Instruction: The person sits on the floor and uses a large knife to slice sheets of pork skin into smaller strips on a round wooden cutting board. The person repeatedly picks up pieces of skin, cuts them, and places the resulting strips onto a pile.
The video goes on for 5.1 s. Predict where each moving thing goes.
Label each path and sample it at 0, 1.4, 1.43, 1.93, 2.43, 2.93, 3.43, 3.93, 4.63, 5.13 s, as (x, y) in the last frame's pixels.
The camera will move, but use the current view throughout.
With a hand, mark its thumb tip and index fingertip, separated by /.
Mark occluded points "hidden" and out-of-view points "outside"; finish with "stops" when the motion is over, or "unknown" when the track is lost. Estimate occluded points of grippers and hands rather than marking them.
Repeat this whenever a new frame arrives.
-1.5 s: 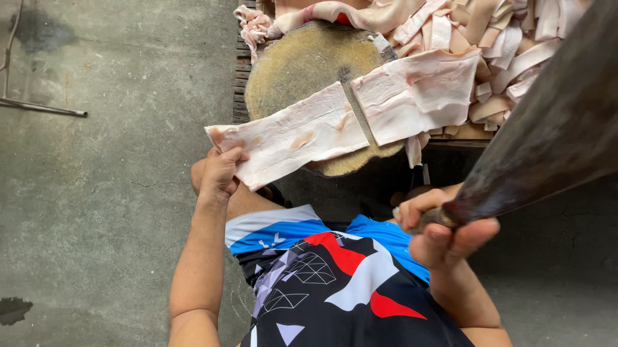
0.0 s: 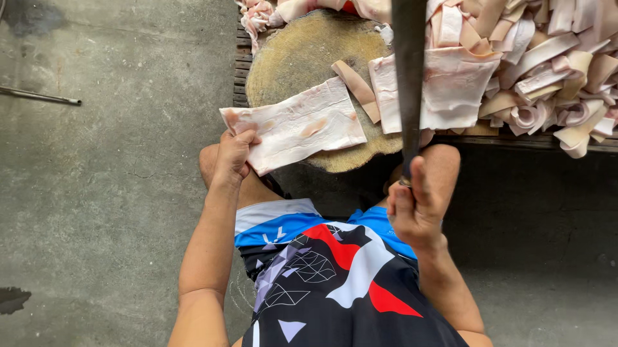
large knife: (409, 87) (487, 105) (496, 108) (523, 113) (471, 105) (485, 111) (486, 110) (458, 105) (544, 124) (393, 124)
long pork skin sheet: (295, 125) (322, 77) (322, 77) (322, 77) (322, 77) (322, 77) (322, 77) (322, 77) (322, 77) (304, 104)
wide pork skin sheet: (436, 89) (436, 89) (436, 89) (436, 89) (431, 91) (508, 11) outside outside stops
small pork skin strip: (426, 138) (442, 131) (440, 129) (469, 126) hidden hidden hidden hidden hidden hidden
left hand: (256, 136)/(255, 124) (414, 157)/(424, 139) (413, 156)/(426, 138) (434, 119)/(434, 111) (414, 66)/(417, 65) outside outside unknown
right hand: (394, 188)/(418, 159) (447, 173)/(474, 149) (451, 175)/(477, 152) (468, 180)/(479, 163) (437, 164)/(445, 149) (442, 172)/(450, 155) (441, 174)/(449, 158) (424, 187)/(430, 169) (478, 198)/(490, 177) (396, 185)/(404, 161)

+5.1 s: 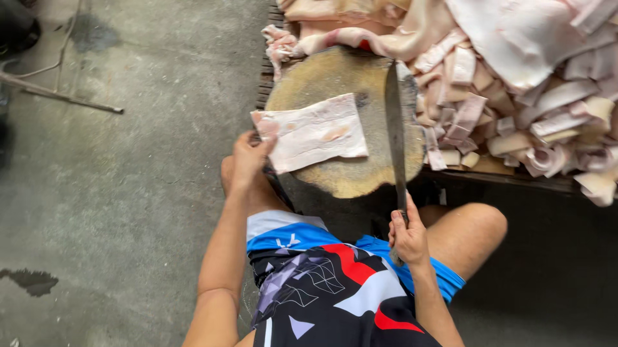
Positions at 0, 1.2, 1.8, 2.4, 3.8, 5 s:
large knife: (397, 154) (369, 110) (373, 128) (344, 129) (348, 121) (366, 140)
long pork skin sheet: (311, 132) (322, 130) (314, 130) (316, 138) (313, 138) (327, 138)
left hand: (281, 133)/(257, 123) (297, 132)/(296, 121) (291, 130)/(291, 121) (299, 136)/(299, 127) (286, 134)/(288, 124) (304, 113)/(305, 115)
right hand: (398, 214)/(407, 190) (382, 194)/(392, 163) (388, 197)/(393, 170) (358, 195)/(360, 170) (357, 213)/(361, 194) (373, 208)/(381, 181)

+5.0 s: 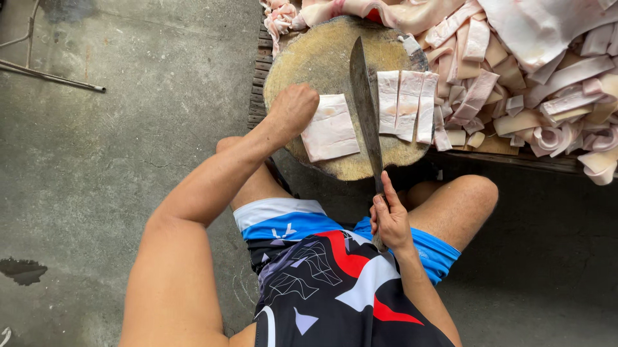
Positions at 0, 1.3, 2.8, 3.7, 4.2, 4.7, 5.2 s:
large knife: (369, 130) (371, 136) (321, 153) (388, 124) (380, 117) (357, 101) (356, 108)
long pork skin sheet: (328, 128) (335, 130) (329, 116) (329, 119) (332, 124) (338, 119) (340, 118)
left hand: (304, 102)/(305, 104) (302, 104)/(306, 106) (283, 111)/(282, 110) (271, 7)/outside (317, 120)/(312, 122) (315, 116)/(315, 116) (318, 113)/(318, 111)
right hand: (376, 200)/(385, 173) (381, 224)/(389, 193) (352, 222)/(350, 192) (396, 205)/(404, 175) (384, 197)/(392, 167) (377, 189)/(383, 158) (363, 186)/(369, 159)

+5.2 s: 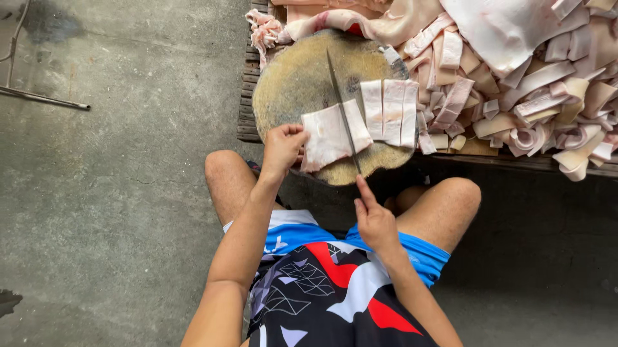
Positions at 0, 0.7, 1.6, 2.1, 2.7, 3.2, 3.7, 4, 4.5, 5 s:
large knife: (346, 125) (357, 143) (323, 121) (398, 106) (338, 126) (362, 112) (318, 142) (327, 135) (344, 122) (364, 130)
long pork skin sheet: (330, 135) (316, 133) (318, 138) (324, 139) (315, 138) (318, 139) (303, 144) (302, 145) (305, 142) (311, 149)
left hand: (309, 131)/(308, 129) (302, 130)/(301, 124) (307, 147)/(311, 149) (306, 146)/(304, 150) (307, 143)/(308, 137) (304, 146)/(295, 131) (310, 143)/(289, 123) (290, 141)/(287, 131) (277, 140)/(270, 123) (313, 146)/(295, 133)
right hand: (356, 201)/(360, 175) (373, 215)/(378, 187) (338, 199)/(341, 174) (369, 219)/(387, 201) (355, 196)/(359, 171) (359, 217)/(373, 197) (340, 205)/(341, 179) (346, 208)/(350, 181) (357, 231)/(374, 207) (371, 219)/(386, 186)

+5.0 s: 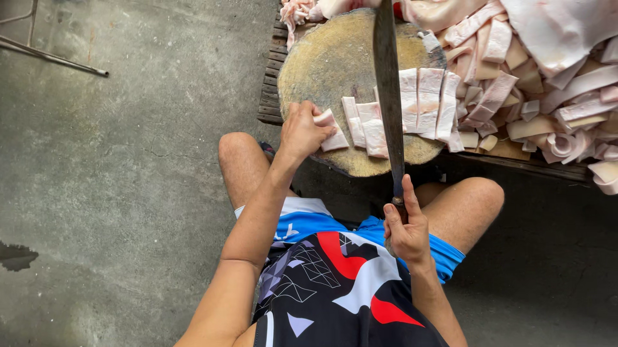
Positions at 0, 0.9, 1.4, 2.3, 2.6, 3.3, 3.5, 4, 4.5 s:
large knife: (391, 116) (417, 137) (398, 130) (561, 115) (522, 106) (477, 131) (461, 139) (459, 145) (464, 133)
pale pork skin strip: (447, 106) (447, 106) (447, 106) (461, 125) (440, 130) hidden hidden hidden hidden
left hand: (334, 128)/(316, 113) (341, 135)/(341, 124) (313, 143)/(313, 124) (415, 154)/(473, 142) (411, 169)/(444, 145) (357, 158)/(425, 133) (356, 155)/(438, 145) (373, 147)/(446, 143) (399, 120)/(418, 110)
right hand: (388, 210)/(407, 177) (393, 206)/(418, 182) (380, 212)/(403, 187) (479, 201)/(526, 183) (467, 192)/(506, 169) (443, 202)/(473, 179) (434, 202)/(459, 180) (429, 203)/(456, 182) (430, 199)/(456, 177)

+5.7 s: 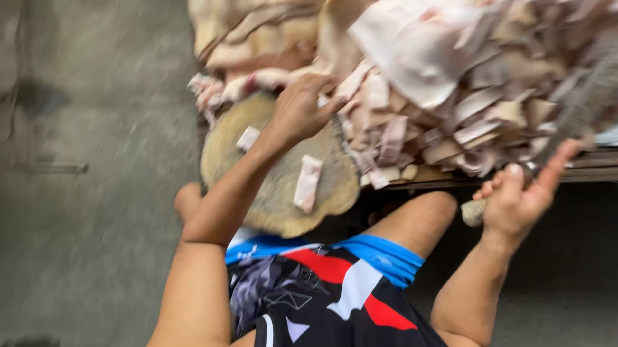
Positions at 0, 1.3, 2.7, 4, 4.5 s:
large knife: (570, 120) (388, 151) (472, 148) (360, 149) (363, 142)
wide pork skin sheet: (415, 46) (415, 46) (405, 24) (271, 182) (266, 171)
left hand: (346, 107)/(333, 84) (247, 156)/(222, 149) (421, 53)/(426, 9) (244, 201)/(229, 183) (256, 173)/(239, 157)
right hand: (506, 172)/(560, 148) (376, 228)/(395, 197) (435, 218)/(467, 189) (349, 217)/(355, 201) (339, 209)/(347, 196)

